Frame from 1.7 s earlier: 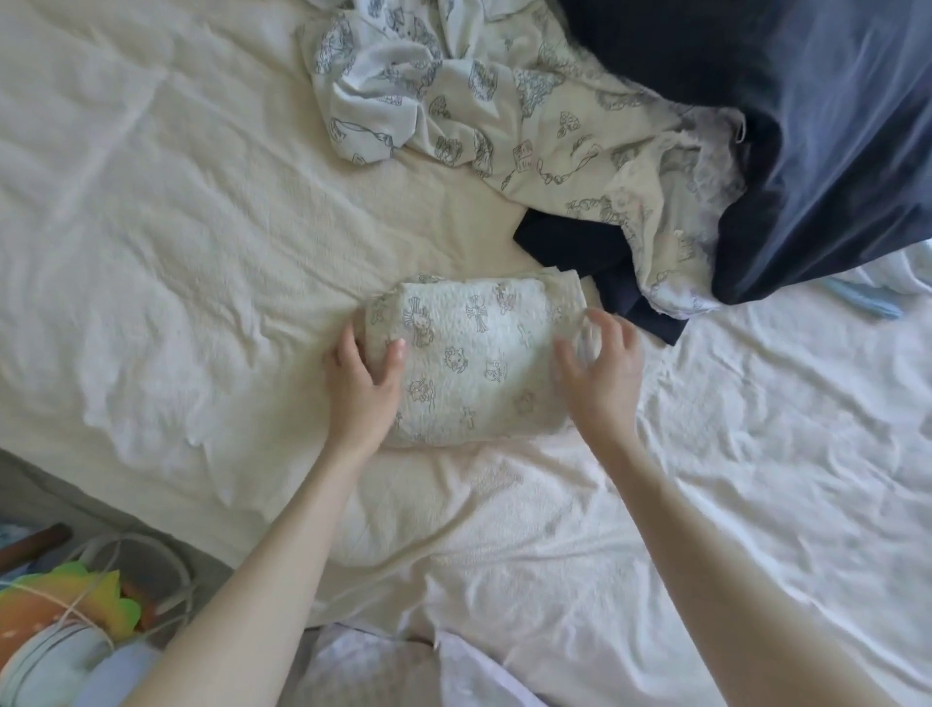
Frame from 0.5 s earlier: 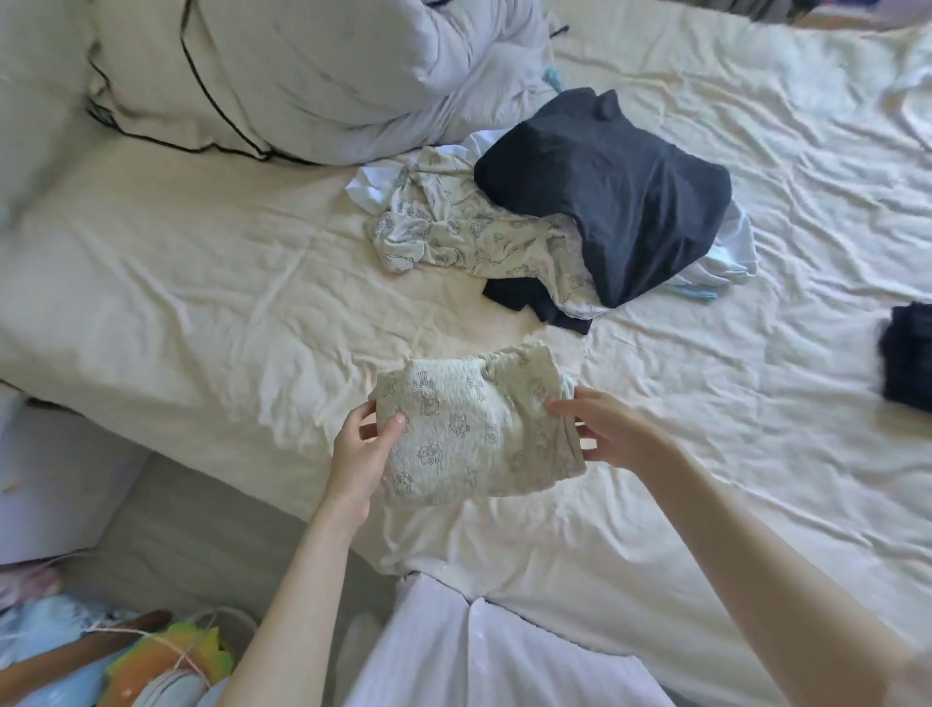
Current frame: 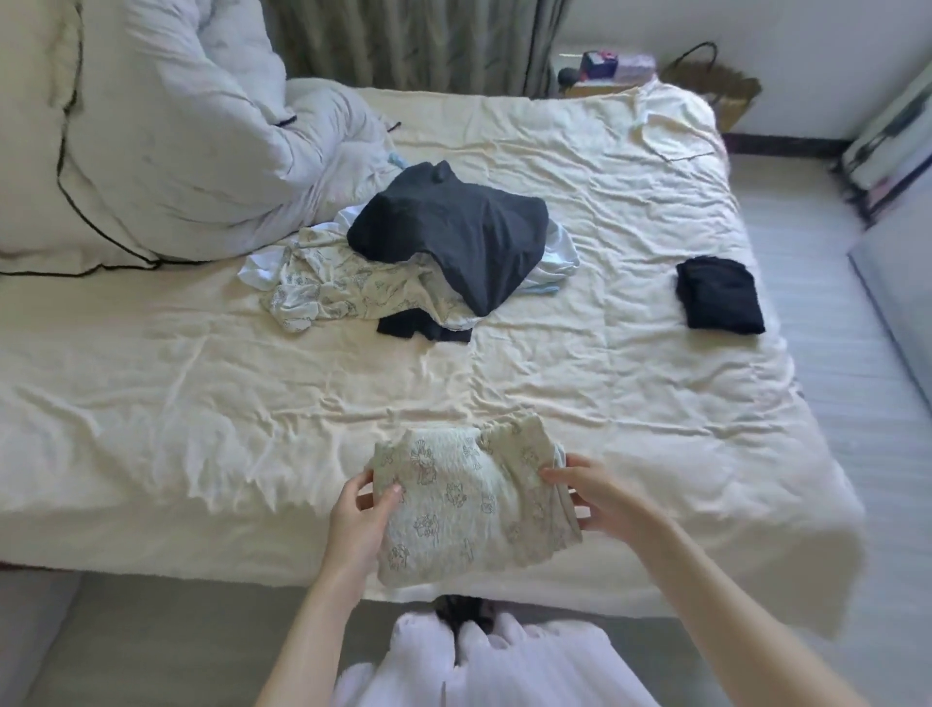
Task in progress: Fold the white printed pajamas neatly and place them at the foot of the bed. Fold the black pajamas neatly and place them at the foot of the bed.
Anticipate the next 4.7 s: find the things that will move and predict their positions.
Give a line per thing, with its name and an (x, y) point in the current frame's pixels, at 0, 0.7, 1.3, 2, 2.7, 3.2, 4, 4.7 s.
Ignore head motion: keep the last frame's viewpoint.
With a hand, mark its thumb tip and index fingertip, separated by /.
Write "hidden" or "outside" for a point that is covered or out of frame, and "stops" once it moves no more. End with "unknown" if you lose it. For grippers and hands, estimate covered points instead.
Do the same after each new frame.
white printed pajamas: (472, 500) (765, 620) outside outside (900, 434) (733, 402) (738, 406) (728, 389)
left hand: (396, 481)/(383, 466) (746, 563)/(727, 533) outside outside outside (775, 431)/(759, 443) (794, 411)/(753, 404) outside
right hand: (539, 479)/(534, 468) (929, 699)/(918, 678) outside outside outside (757, 345)/(764, 346) (779, 380)/(743, 367) outside

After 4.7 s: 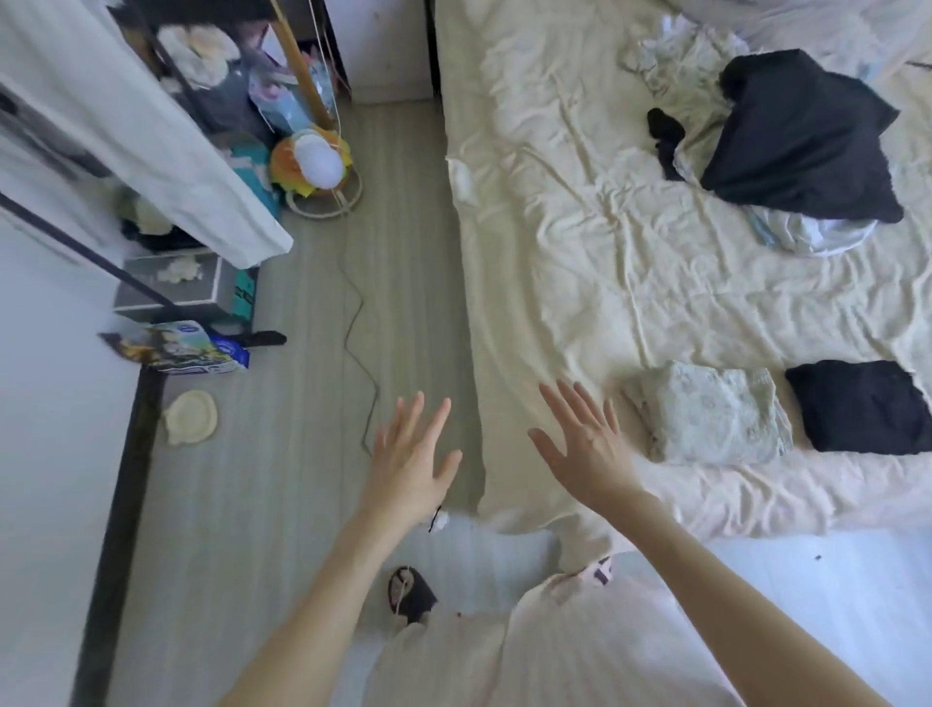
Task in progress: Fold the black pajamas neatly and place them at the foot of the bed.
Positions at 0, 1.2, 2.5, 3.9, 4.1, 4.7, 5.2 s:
black pajama shirt with white piping: (804, 139) (804, 139) (804, 139) (593, 160) (607, 151) outside outside
left hand: (456, 444)/(441, 391) (392, 123)/(388, 88) (588, 87)/(604, 77) (545, 74)/(537, 75) (581, 11)/outside outside outside
right hand: (531, 424)/(543, 375) (475, 124)/(496, 92) (723, 70)/(761, 59) (575, 79)/(576, 99) (580, 52)/(578, 57) outside outside

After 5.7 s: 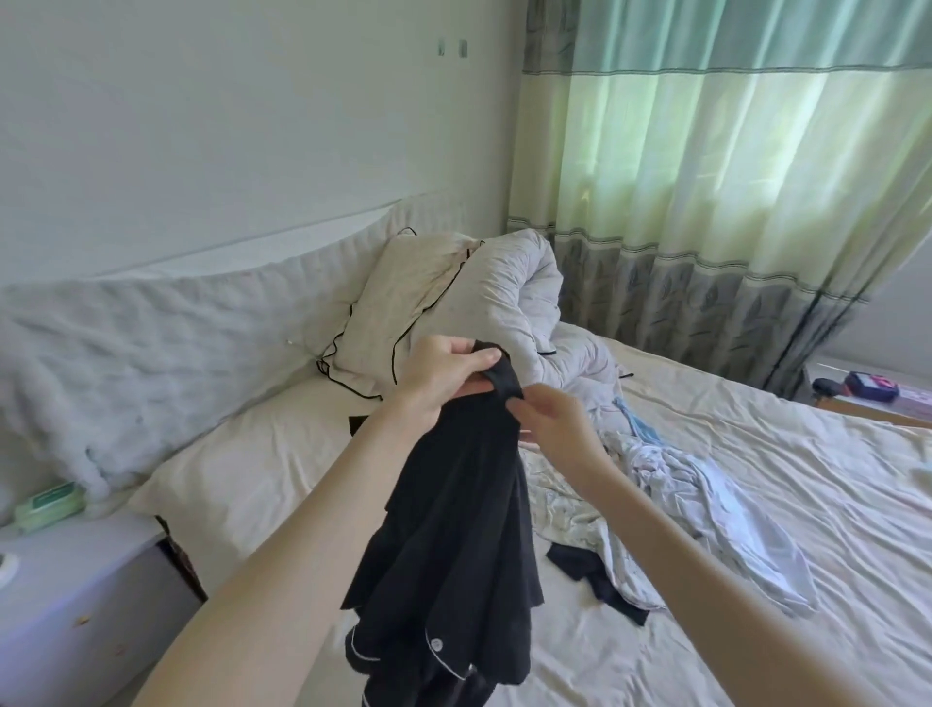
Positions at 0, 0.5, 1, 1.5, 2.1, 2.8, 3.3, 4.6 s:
black pajama shirt with white piping: (449, 532) (510, 488) (521, 503) (490, 607) (491, 621) (487, 620) (482, 629) (579, 566)
left hand: (498, 353)/(505, 355) (485, 520)/(468, 475) (448, 394)/(451, 406) (521, 445)/(528, 438) outside/(410, 689) (405, 665)/(410, 656) (402, 678)/(404, 682) (556, 534)/(562, 526)
right hand: (510, 402)/(510, 420) (539, 303)/(532, 307) (624, 339)/(617, 340) (560, 480)/(558, 493) (477, 629)/(472, 613) outside/(419, 665) outside/(406, 668) (663, 357)/(632, 379)

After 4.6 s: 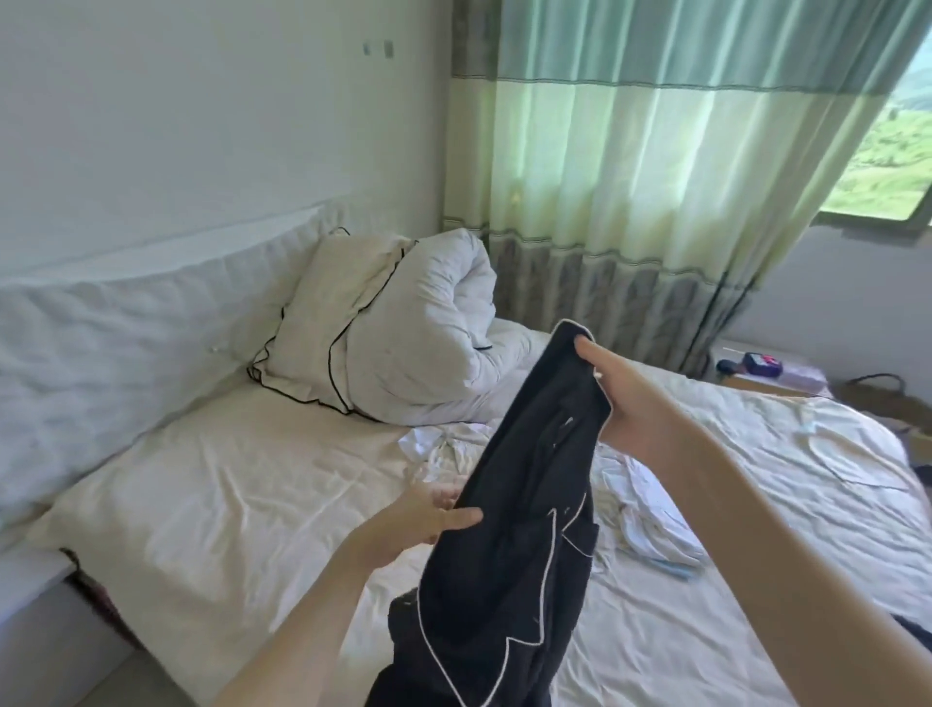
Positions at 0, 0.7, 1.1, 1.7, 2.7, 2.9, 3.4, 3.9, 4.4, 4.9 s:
black pajama shirt with white piping: (510, 539) (507, 553) (507, 590) (478, 617) (483, 642) (479, 645) (468, 641) (457, 644) (488, 378) (484, 371)
left hand: (483, 509)/(489, 502) (449, 409)/(462, 423) (402, 507)/(400, 535) (393, 439)/(408, 456) (371, 609)/(375, 559) (358, 563)/(362, 518) (339, 545)/(350, 540) (351, 544)/(363, 515) (347, 164)/(325, 173) (373, 222)/(355, 225)
right hand: (567, 341)/(543, 362) (592, 464)/(574, 471) (621, 450)/(615, 450) (572, 563)/(575, 578) (569, 503)/(559, 514) (557, 506)/(539, 488) (568, 509)/(552, 526) (541, 573)/(526, 524) (630, 157)/(625, 169) (593, 173)/(601, 200)

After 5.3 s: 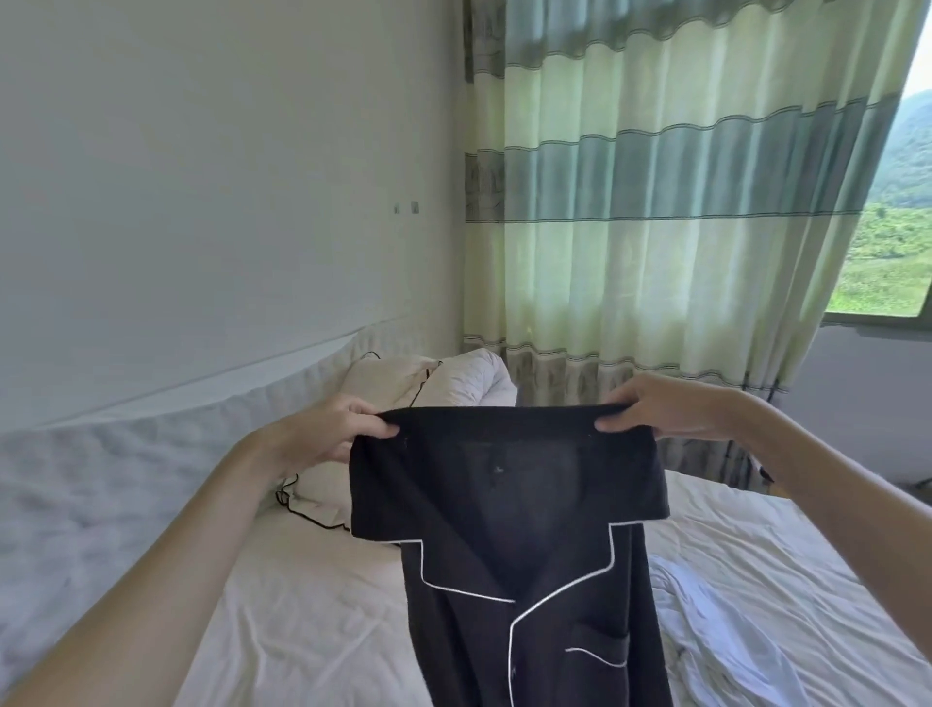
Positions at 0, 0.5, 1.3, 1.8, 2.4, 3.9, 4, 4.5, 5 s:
black pajama shirt with white piping: (517, 568) (520, 578) (546, 597) (541, 646) (511, 650) (559, 705) outside outside outside
left hand: (399, 431)/(416, 443) (417, 411)/(444, 416) (438, 451)/(459, 460) (438, 500)/(435, 486) (410, 437)/(417, 457) (472, 508)/(473, 464) (466, 532)/(486, 506) (432, 698)/outside outside
right hand: (595, 430)/(592, 443) (600, 410)/(593, 421) (627, 421)/(625, 439) (649, 491)/(615, 491) (638, 469)/(596, 493) (658, 463)/(675, 494) (657, 481)/(648, 495) outside outside

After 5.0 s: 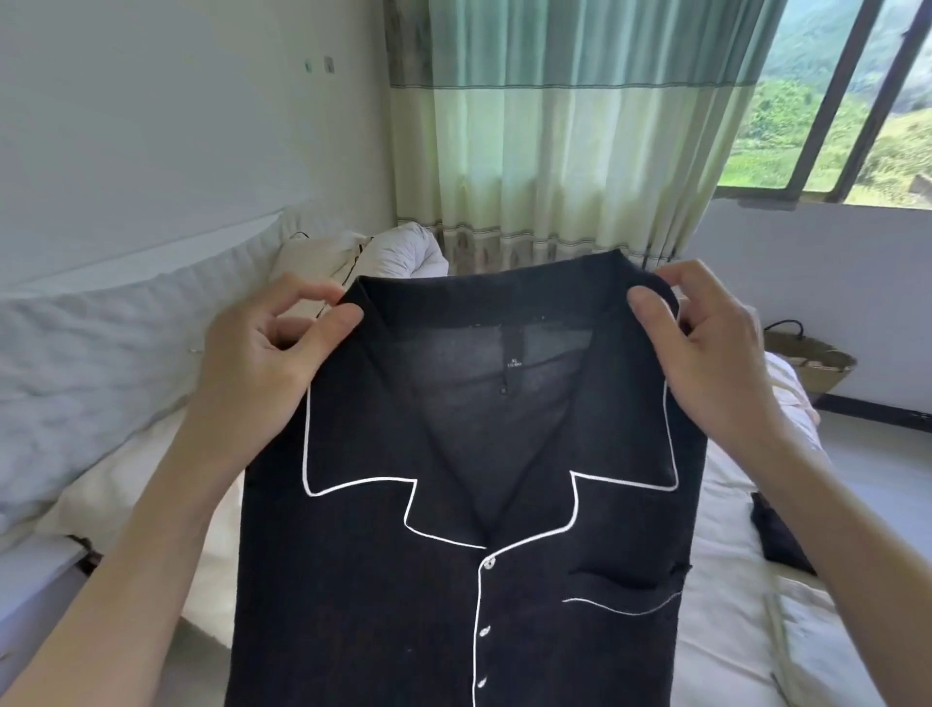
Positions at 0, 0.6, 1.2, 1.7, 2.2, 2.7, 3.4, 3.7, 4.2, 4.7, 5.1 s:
black pajama shirt with white piping: (469, 510) (454, 450) (452, 513) (455, 544) (447, 547) (426, 543) (413, 536) (403, 514) (454, 556) (459, 540) (465, 559)
left hand: (361, 306)/(360, 308) (394, 360)/(392, 360) (417, 432)/(413, 432) (366, 476)/(364, 470) (334, 561)/(329, 577) (260, 536)/(253, 537) (247, 525)/(241, 535) (368, 473)/(361, 486) (419, 565)/(397, 546) (466, 549)/(461, 555) (502, 616)/(502, 593)
right hand: (634, 286)/(634, 292) (495, 346)/(504, 349) (475, 429)/(484, 431) (454, 491)/(456, 476) (400, 587)/(404, 568) (401, 585)/(405, 562) (369, 589)/(374, 569) (425, 536)/(418, 539) (492, 559)/(488, 567) (516, 551)/(505, 565) (525, 581)/(531, 598)

